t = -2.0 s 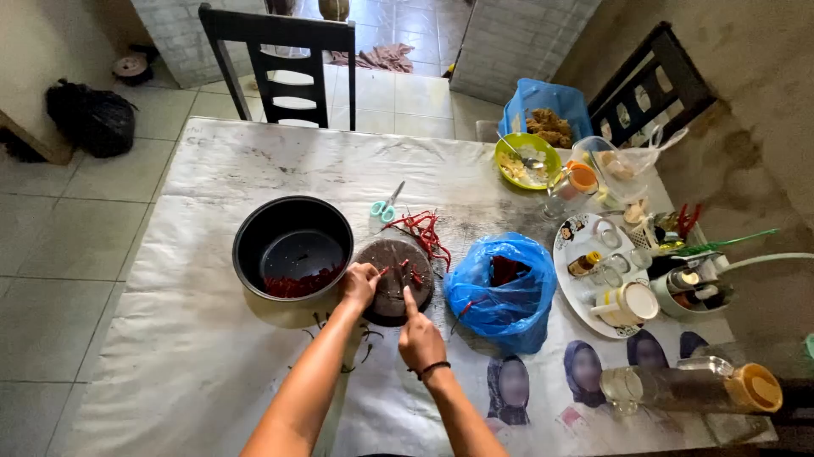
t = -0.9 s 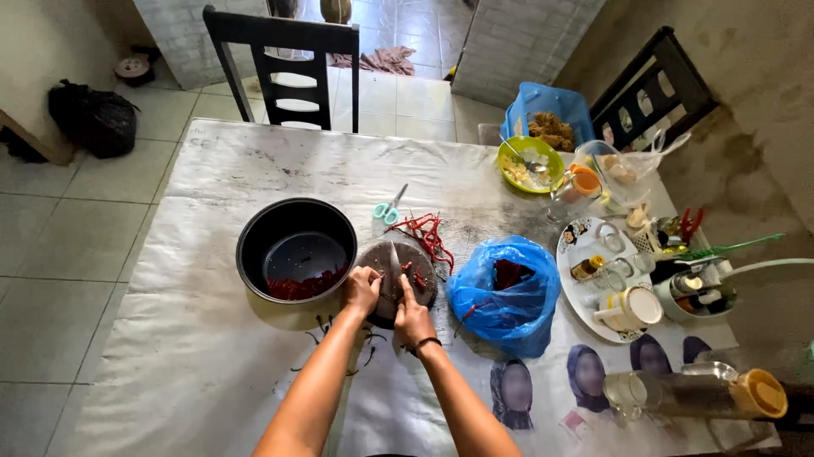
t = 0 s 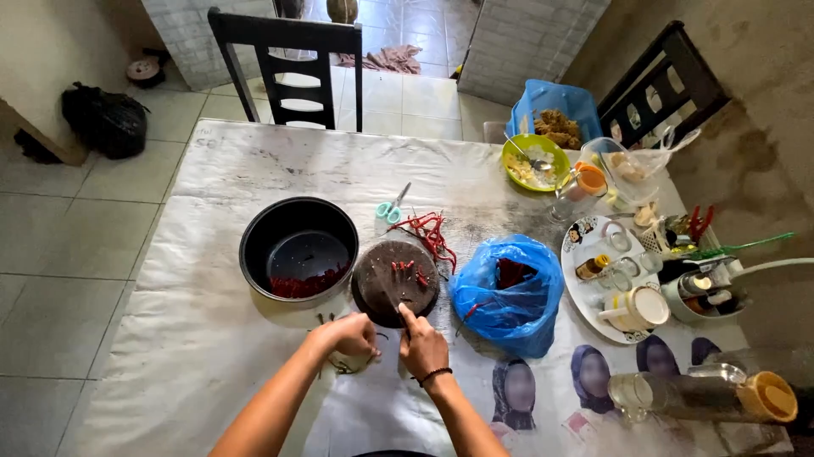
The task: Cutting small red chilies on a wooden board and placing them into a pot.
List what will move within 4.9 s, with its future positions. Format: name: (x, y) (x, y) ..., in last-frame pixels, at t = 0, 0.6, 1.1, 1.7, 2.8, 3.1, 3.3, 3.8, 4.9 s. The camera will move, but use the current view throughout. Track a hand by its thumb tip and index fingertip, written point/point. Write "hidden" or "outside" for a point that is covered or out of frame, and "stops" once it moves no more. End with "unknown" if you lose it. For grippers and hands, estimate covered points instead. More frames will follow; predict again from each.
chopped red chili pieces: (410, 270) (410, 270) (410, 270) (410, 270) (410, 270) (361, 248) (333, 253) (395, 266) (395, 266)
left hand: (375, 356)/(367, 351) (386, 295)/(386, 293) (384, 297)/(386, 294) (379, 298)/(381, 297) (336, 302)/(324, 295) (327, 311)/(328, 311) (324, 310)/(325, 314) (326, 309)/(328, 309) (327, 302)/(328, 301)
right hand: (406, 332)/(401, 305) (394, 327)/(391, 304) (421, 279)/(421, 281) (343, 248)/(342, 242) (418, 262)/(420, 260) (365, 246)/(365, 241) (335, 255)/(331, 249) (409, 242)/(408, 236) (331, 277)/(328, 274)

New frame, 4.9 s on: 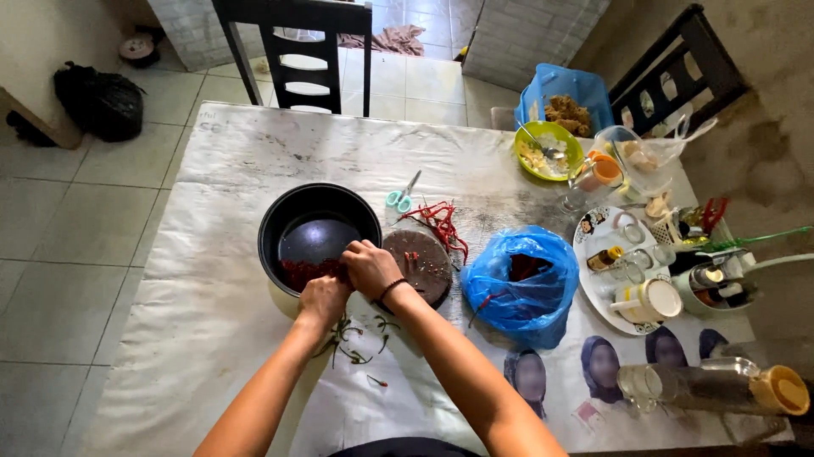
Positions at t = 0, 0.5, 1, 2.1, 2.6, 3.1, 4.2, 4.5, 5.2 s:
long red chili: hidden hidden hidden hidden hidden hidden (456, 226) (473, 229) (404, 278)
chopped red chili pieces: (411, 258) (410, 255) (410, 260) (406, 258) (358, 249) (348, 257) hidden hidden hidden
left hand: (343, 290)/(344, 289) (341, 291)/(342, 293) (342, 291)/(343, 293) (348, 290)/(341, 295) (348, 290)/(340, 294) (348, 288)/(343, 291) (350, 281)/(342, 286) (363, 270)/(351, 262) (400, 282)/(397, 274)
right hand: (349, 265)/(346, 262) (415, 258)/(416, 249) (413, 253)/(418, 248) (403, 259)/(407, 256) (358, 241)/(360, 241) (355, 259)/(350, 259) (464, 233)/(459, 223) (484, 221)/(478, 217) (414, 286)/(416, 274)

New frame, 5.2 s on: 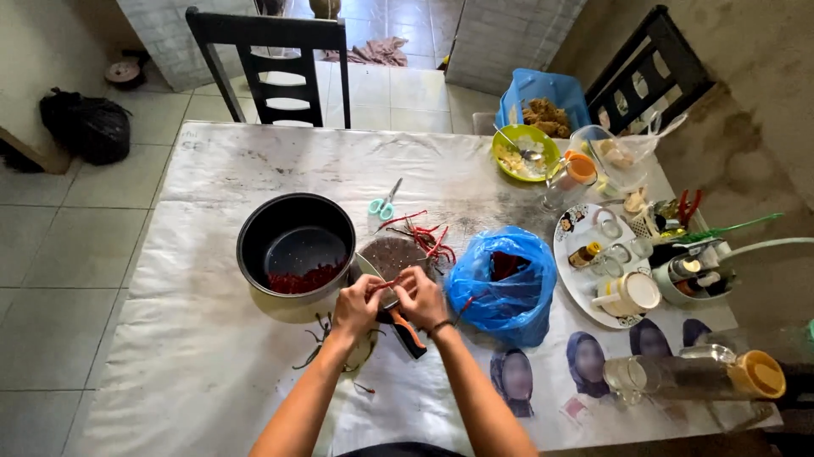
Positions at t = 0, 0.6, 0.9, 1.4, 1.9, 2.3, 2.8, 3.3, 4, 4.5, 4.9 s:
orange-handled kitchen knife: (392, 308) (420, 289) (405, 285) (406, 280) (398, 268) (411, 277) (401, 276) (409, 261) (400, 280) (400, 258) (409, 274)
long red chili: (387, 284) (385, 273) (395, 271) (395, 271) (382, 271) (394, 270) stops
left hand: (382, 289)/(379, 281) (382, 277)/(383, 273) (388, 276)/(392, 270) (389, 279)/(393, 272) (380, 276)/(377, 274) (391, 274)/(387, 271) (388, 278)/(390, 271) stops
right hand: (396, 292)/(399, 280) (418, 314)/(423, 288) (406, 333)/(409, 295) (406, 326)/(410, 289) (400, 310)/(404, 273) (413, 319)/(416, 285) (399, 324)/(404, 286) (411, 294)/(414, 261) (401, 331)/(405, 291) (399, 295)/(404, 258) (413, 320)/(413, 282)

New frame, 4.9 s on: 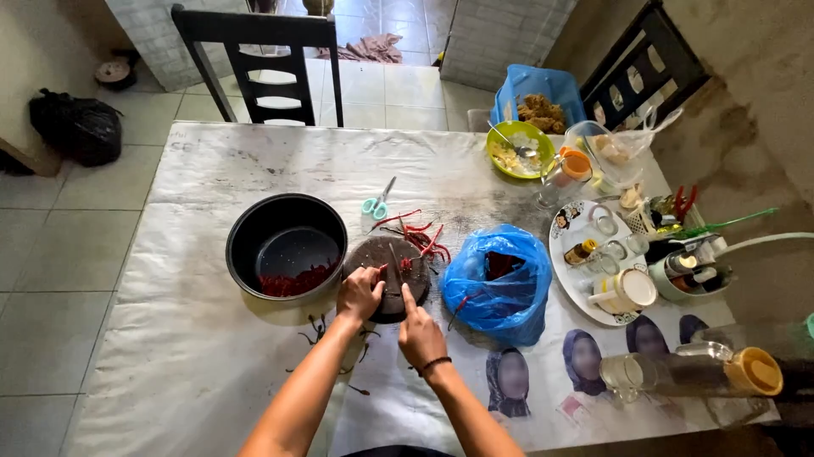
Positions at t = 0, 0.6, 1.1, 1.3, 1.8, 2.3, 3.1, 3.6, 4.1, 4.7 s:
orange-handled kitchen knife: (401, 278) (384, 264) (406, 271) (399, 282) (395, 270) (398, 265) (388, 266) (400, 266) (388, 279) (386, 256)
left hand: (383, 282)/(378, 273) (382, 282)/(381, 276) (381, 277)/(383, 275) (381, 274)/(383, 273) (382, 278)/(385, 275) (372, 286)/(374, 278) (376, 277)/(382, 273) (370, 279)/(375, 277) (374, 275)/(378, 274) (365, 295)/(375, 283)
right hand: (406, 322)/(407, 283) (387, 302)/(388, 265) (411, 313)/(412, 275) (405, 325)/(405, 286) (399, 314)/(401, 273) (400, 304)/(405, 267) (394, 310)/(393, 270) (401, 300)/(404, 265) (393, 326)/(394, 284) (391, 294)/(392, 256)

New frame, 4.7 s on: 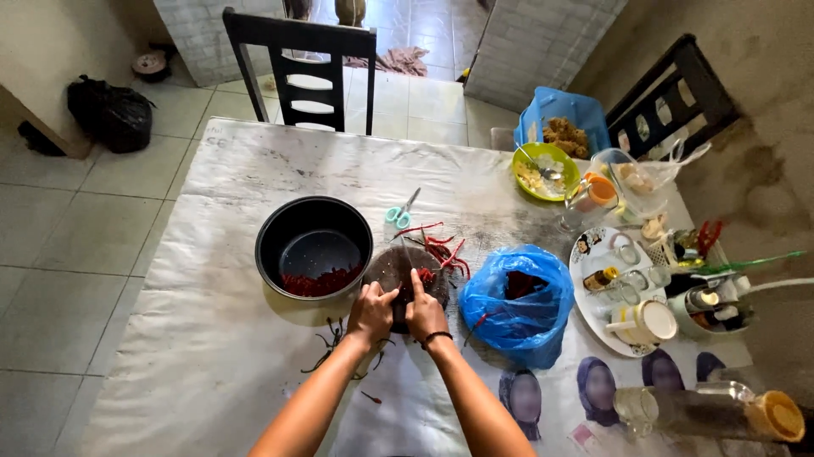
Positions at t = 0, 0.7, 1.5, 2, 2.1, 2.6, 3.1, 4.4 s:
orange-handled kitchen knife: (411, 267) (416, 272) (426, 268) (428, 287) (427, 284) (418, 268) (431, 308) (419, 279)
left hand: (386, 303)/(397, 292) (401, 278)/(399, 280) (395, 286)/(393, 286) (395, 284)/(397, 282) (395, 284)/(397, 282) (396, 287)/(394, 286) (381, 315)/(380, 308) (401, 302)/(400, 290)
right hand: (412, 305)/(417, 267) (413, 331)/(417, 290) (429, 302)/(430, 267) (422, 337)/(419, 297) (421, 338)/(418, 299) (406, 318)/(406, 278) (400, 319)/(397, 282) (407, 287)/(407, 284)

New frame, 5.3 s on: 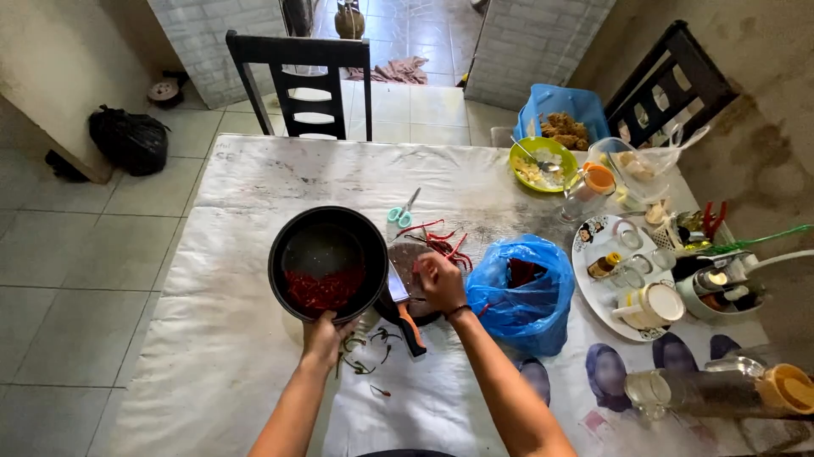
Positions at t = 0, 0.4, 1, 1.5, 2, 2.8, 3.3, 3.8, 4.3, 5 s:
black pot: (328, 264) (397, 267) (366, 327) (382, 314) (391, 243) (399, 224) (384, 226) (376, 220) (385, 225) (385, 221)
pile of sliced red chili: (421, 267) (392, 265) (427, 272) (447, 253) (467, 234) (409, 194) (423, 243) (432, 275) (452, 254) (432, 209)
left hand: (334, 310)/(332, 292) (381, 321)/(386, 302) (361, 384)/(376, 380) (369, 369)/(386, 366) (378, 296)/(381, 276) (388, 274)/(388, 253) (373, 272)/(378, 262) (368, 268)/(382, 261) (371, 269)/(381, 262) (374, 263)/(383, 256)
right hand: (420, 267)/(419, 262) (388, 256)/(385, 252) (448, 254)/(444, 251) (436, 274)/(434, 271) (467, 225)/(466, 224) (414, 199)/(409, 193) (467, 213)/(460, 205) (440, 282)/(432, 278) (460, 254)/(457, 250) (435, 208)/(429, 204)

